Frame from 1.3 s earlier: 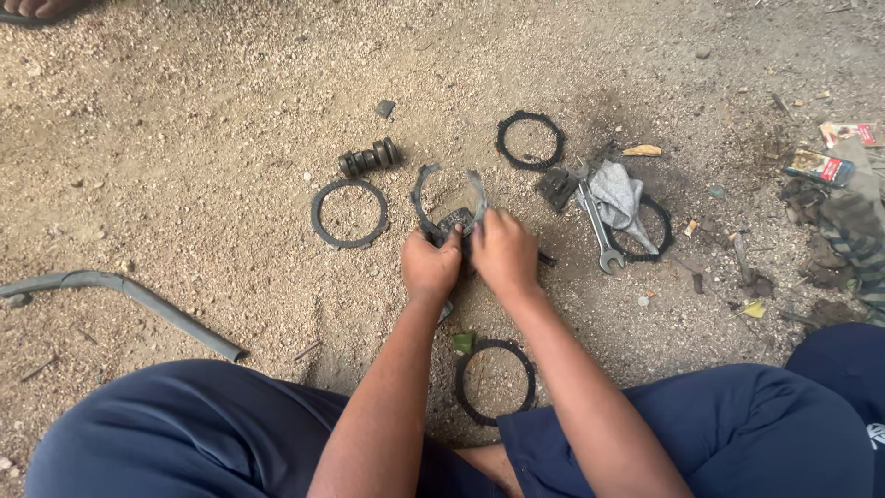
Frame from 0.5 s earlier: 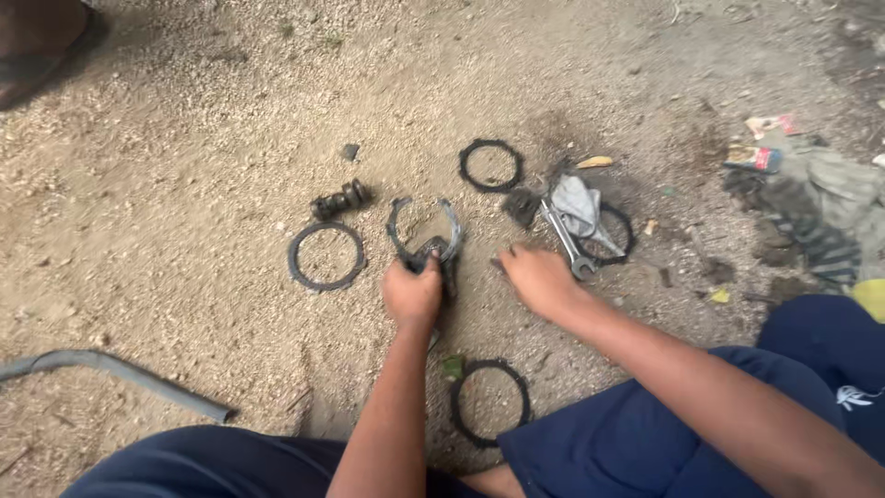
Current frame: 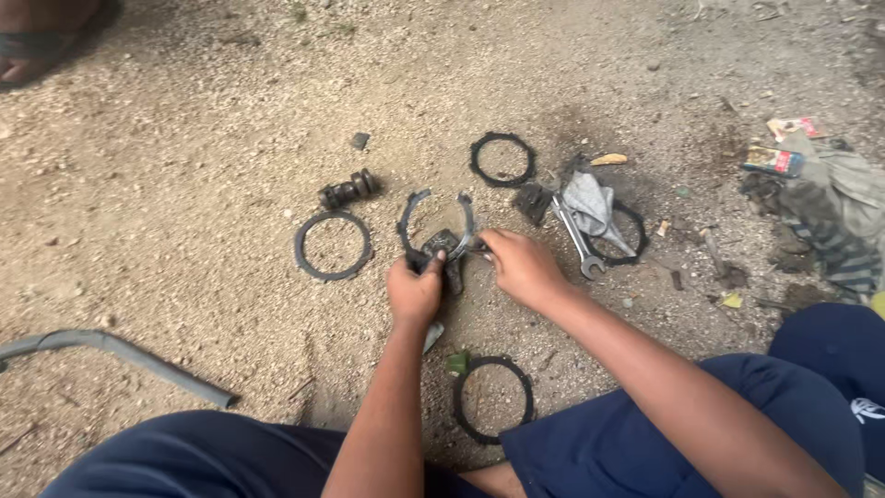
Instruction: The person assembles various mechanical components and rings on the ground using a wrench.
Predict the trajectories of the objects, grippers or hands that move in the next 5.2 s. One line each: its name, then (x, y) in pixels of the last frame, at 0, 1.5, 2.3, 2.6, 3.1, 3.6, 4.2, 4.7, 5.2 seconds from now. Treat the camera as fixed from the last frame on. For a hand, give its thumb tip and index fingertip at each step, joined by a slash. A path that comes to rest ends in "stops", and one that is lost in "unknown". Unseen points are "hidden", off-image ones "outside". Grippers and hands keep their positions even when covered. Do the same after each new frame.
small dark metal strip: (480, 246) (458, 257) (467, 252) (470, 243) (466, 245) (465, 249) (476, 249) (467, 246) (465, 245)
right hand: (503, 254)/(486, 243) (457, 257)/(464, 253) (463, 259)/(466, 258) (465, 255)/(465, 252) stops

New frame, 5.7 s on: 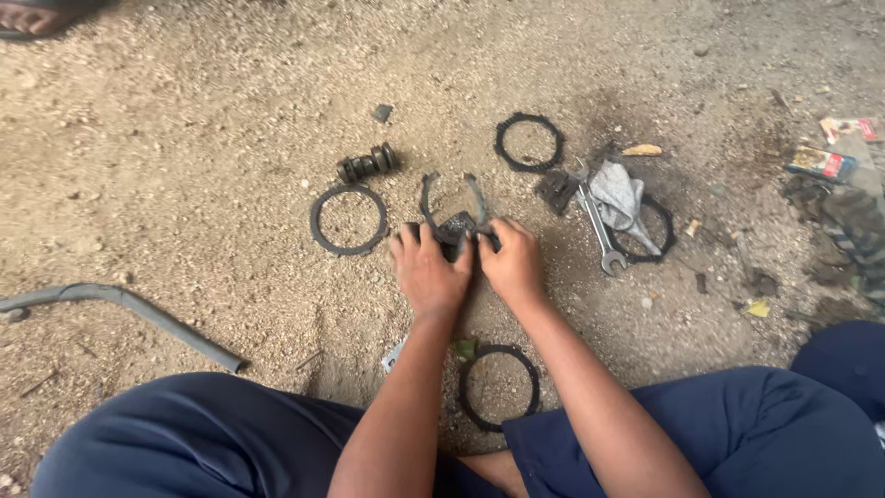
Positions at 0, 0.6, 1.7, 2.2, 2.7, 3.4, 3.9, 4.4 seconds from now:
left hand: (465, 241)/(425, 227) (459, 230)/(431, 198) (454, 229)/(430, 213) (459, 230)/(433, 217) (457, 230)/(429, 221) stops

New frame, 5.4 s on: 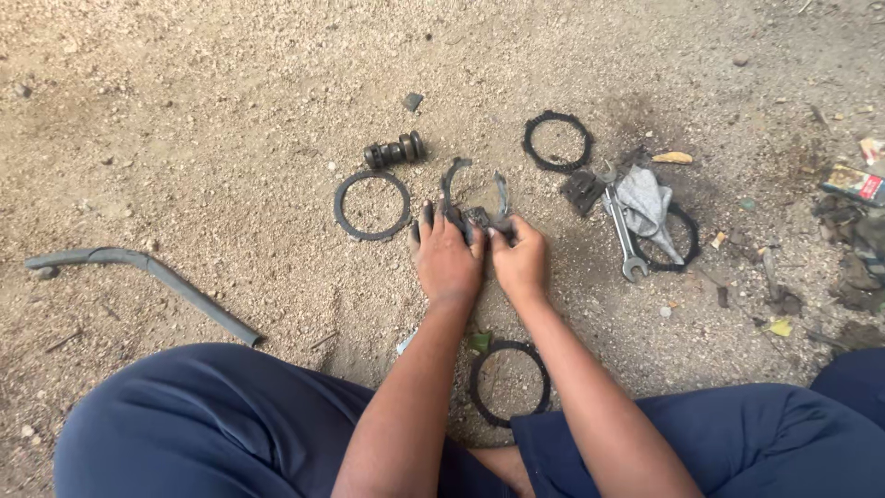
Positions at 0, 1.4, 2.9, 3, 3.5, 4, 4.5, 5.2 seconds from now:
small dark metal strip: (502, 227) (504, 219) (503, 219) (504, 219) (510, 222) (509, 230) (523, 214) (488, 228)
right hand: (489, 232)/(491, 228) (496, 225)/(500, 221) (495, 226)/(496, 220) (495, 225)/(498, 222) (500, 226)/(502, 222) (494, 229)/(503, 220) (514, 221)/(512, 215) (481, 230)/(486, 228)

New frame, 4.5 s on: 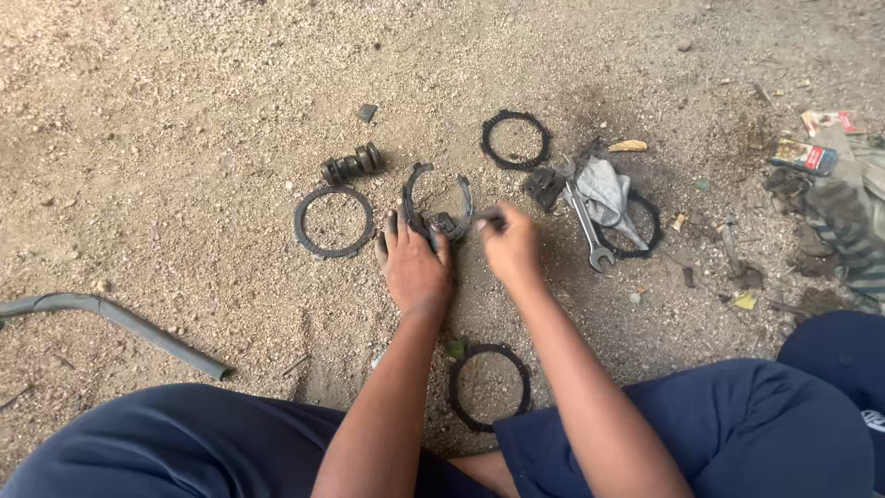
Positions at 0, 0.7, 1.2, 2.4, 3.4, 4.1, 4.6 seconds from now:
small dark metal strip: (489, 216) (456, 233) (468, 223) (465, 230) (454, 232) stops
right hand: (481, 223)/(480, 218) (448, 236)/(454, 233) (465, 228)/(466, 220) (457, 239)/(458, 236) (451, 238)/(458, 235) (457, 237)/(461, 234) (458, 235)/(462, 231)

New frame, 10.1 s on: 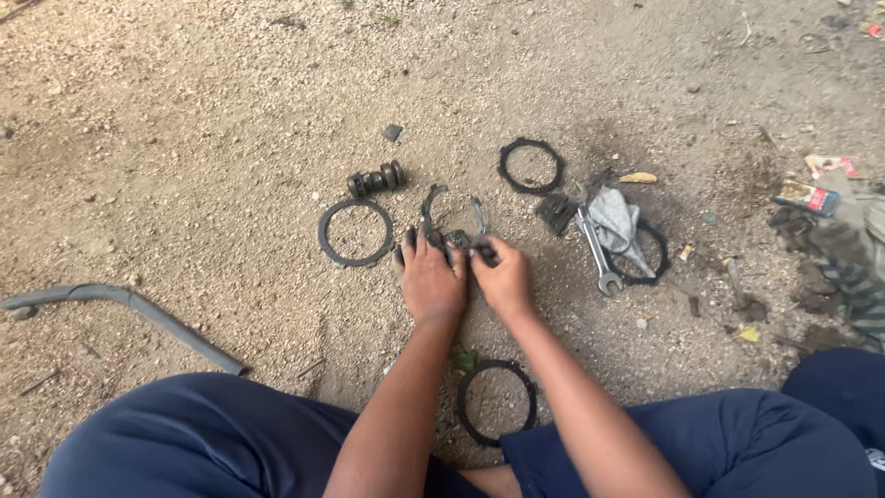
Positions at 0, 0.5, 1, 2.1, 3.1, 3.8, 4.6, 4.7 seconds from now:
small dark metal strip: (483, 248) (485, 246) (485, 247) (506, 244) (478, 255) (490, 244) stops
right hand: (472, 253)/(475, 245) (477, 253)/(477, 246) (476, 256)/(476, 249) (492, 246)/(492, 240) (472, 259)/(473, 249) (480, 248)/(486, 238) (478, 252)/(481, 246) (479, 250)/(483, 247)

